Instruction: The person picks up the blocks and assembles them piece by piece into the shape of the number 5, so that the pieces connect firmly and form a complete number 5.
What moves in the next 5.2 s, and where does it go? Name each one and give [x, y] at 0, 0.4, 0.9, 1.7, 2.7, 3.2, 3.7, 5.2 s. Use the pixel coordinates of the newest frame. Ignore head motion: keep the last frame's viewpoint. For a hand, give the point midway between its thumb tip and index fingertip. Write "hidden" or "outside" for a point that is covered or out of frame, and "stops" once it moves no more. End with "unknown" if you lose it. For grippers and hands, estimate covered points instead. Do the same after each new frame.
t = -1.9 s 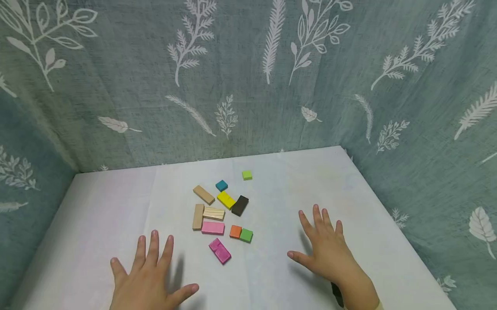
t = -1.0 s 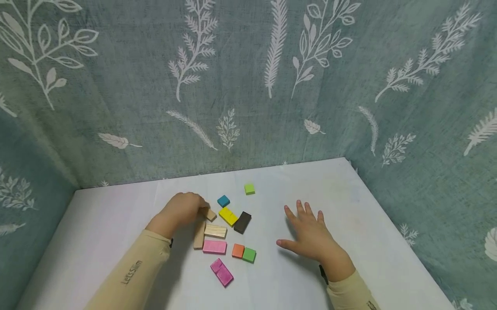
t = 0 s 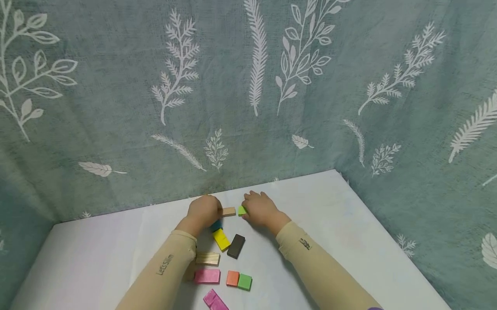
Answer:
yellow block: [221, 239] [221, 239] [221, 239] [221, 244] [205, 228] [207, 224] [209, 220] [213, 221]
small teal block: [216, 226] [216, 226] [216, 226] [221, 227] [271, 224] [274, 224] stops
left hand: [215, 212] [219, 213] [217, 206] [211, 246] [197, 230] [200, 225] [203, 222] [208, 222]
right hand: [237, 211] [237, 211] [237, 209] [216, 228] [264, 227] [251, 221] [224, 220] unknown

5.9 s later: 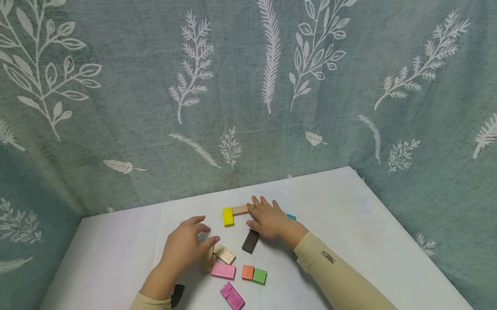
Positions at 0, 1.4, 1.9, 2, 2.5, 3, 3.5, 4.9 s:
pale striped wooden block: [224, 254] [228, 253] [228, 254] [228, 252] [234, 237] [232, 240] [232, 237] [229, 243]
left hand: [208, 236] [219, 256] [220, 253] [220, 252] [226, 241] [224, 243] [225, 241] [208, 201]
right hand: [241, 213] [238, 229] unknown

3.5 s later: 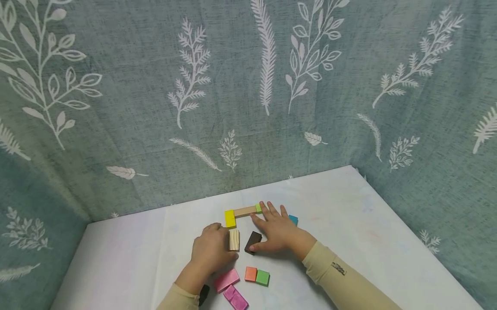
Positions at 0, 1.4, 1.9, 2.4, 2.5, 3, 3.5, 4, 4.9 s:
left hand: [227, 244] [209, 204] [226, 211] stops

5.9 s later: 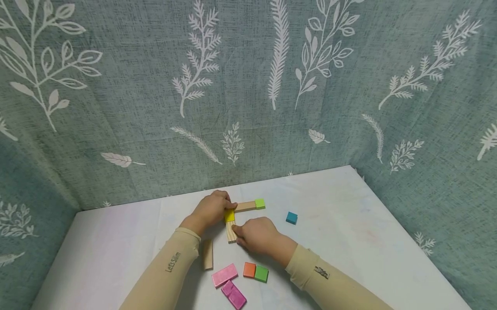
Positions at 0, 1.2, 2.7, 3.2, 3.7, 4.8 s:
plain wooden block: [207, 255] [207, 255] [250, 236] stops
left hand: [229, 206] [164, 221] [224, 223] stops
right hand: [228, 234] [260, 256] [245, 240] stops

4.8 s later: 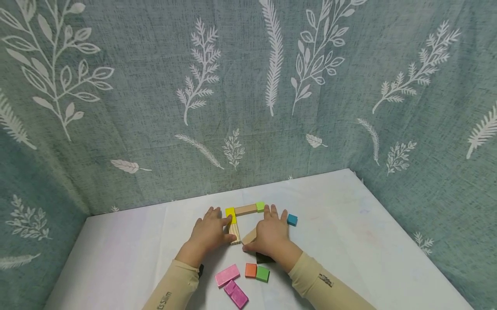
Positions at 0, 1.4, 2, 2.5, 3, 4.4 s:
small teal block: [292, 220] [292, 220] [292, 220] [292, 220] [288, 223] [270, 231]
left hand: [228, 227] [228, 227] [228, 226] [234, 225] [205, 237] [183, 248]
right hand: [247, 239] [246, 238] [259, 229] [289, 221] [283, 226] [267, 236]

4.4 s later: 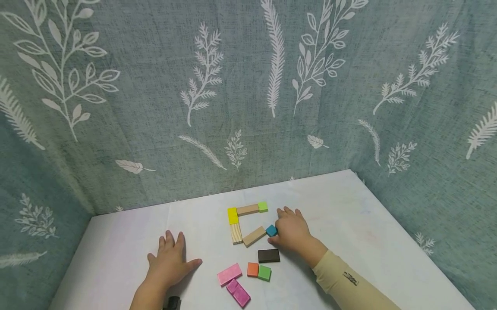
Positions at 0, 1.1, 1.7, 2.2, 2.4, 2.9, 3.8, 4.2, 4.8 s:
dark brown block: [269, 256] [269, 254] [273, 259] [280, 262] [286, 257] [282, 250] [279, 247] stops
right hand: [268, 235] [271, 256] [271, 264] [273, 263] [279, 258] [275, 250] [275, 248] [275, 247] [281, 249]

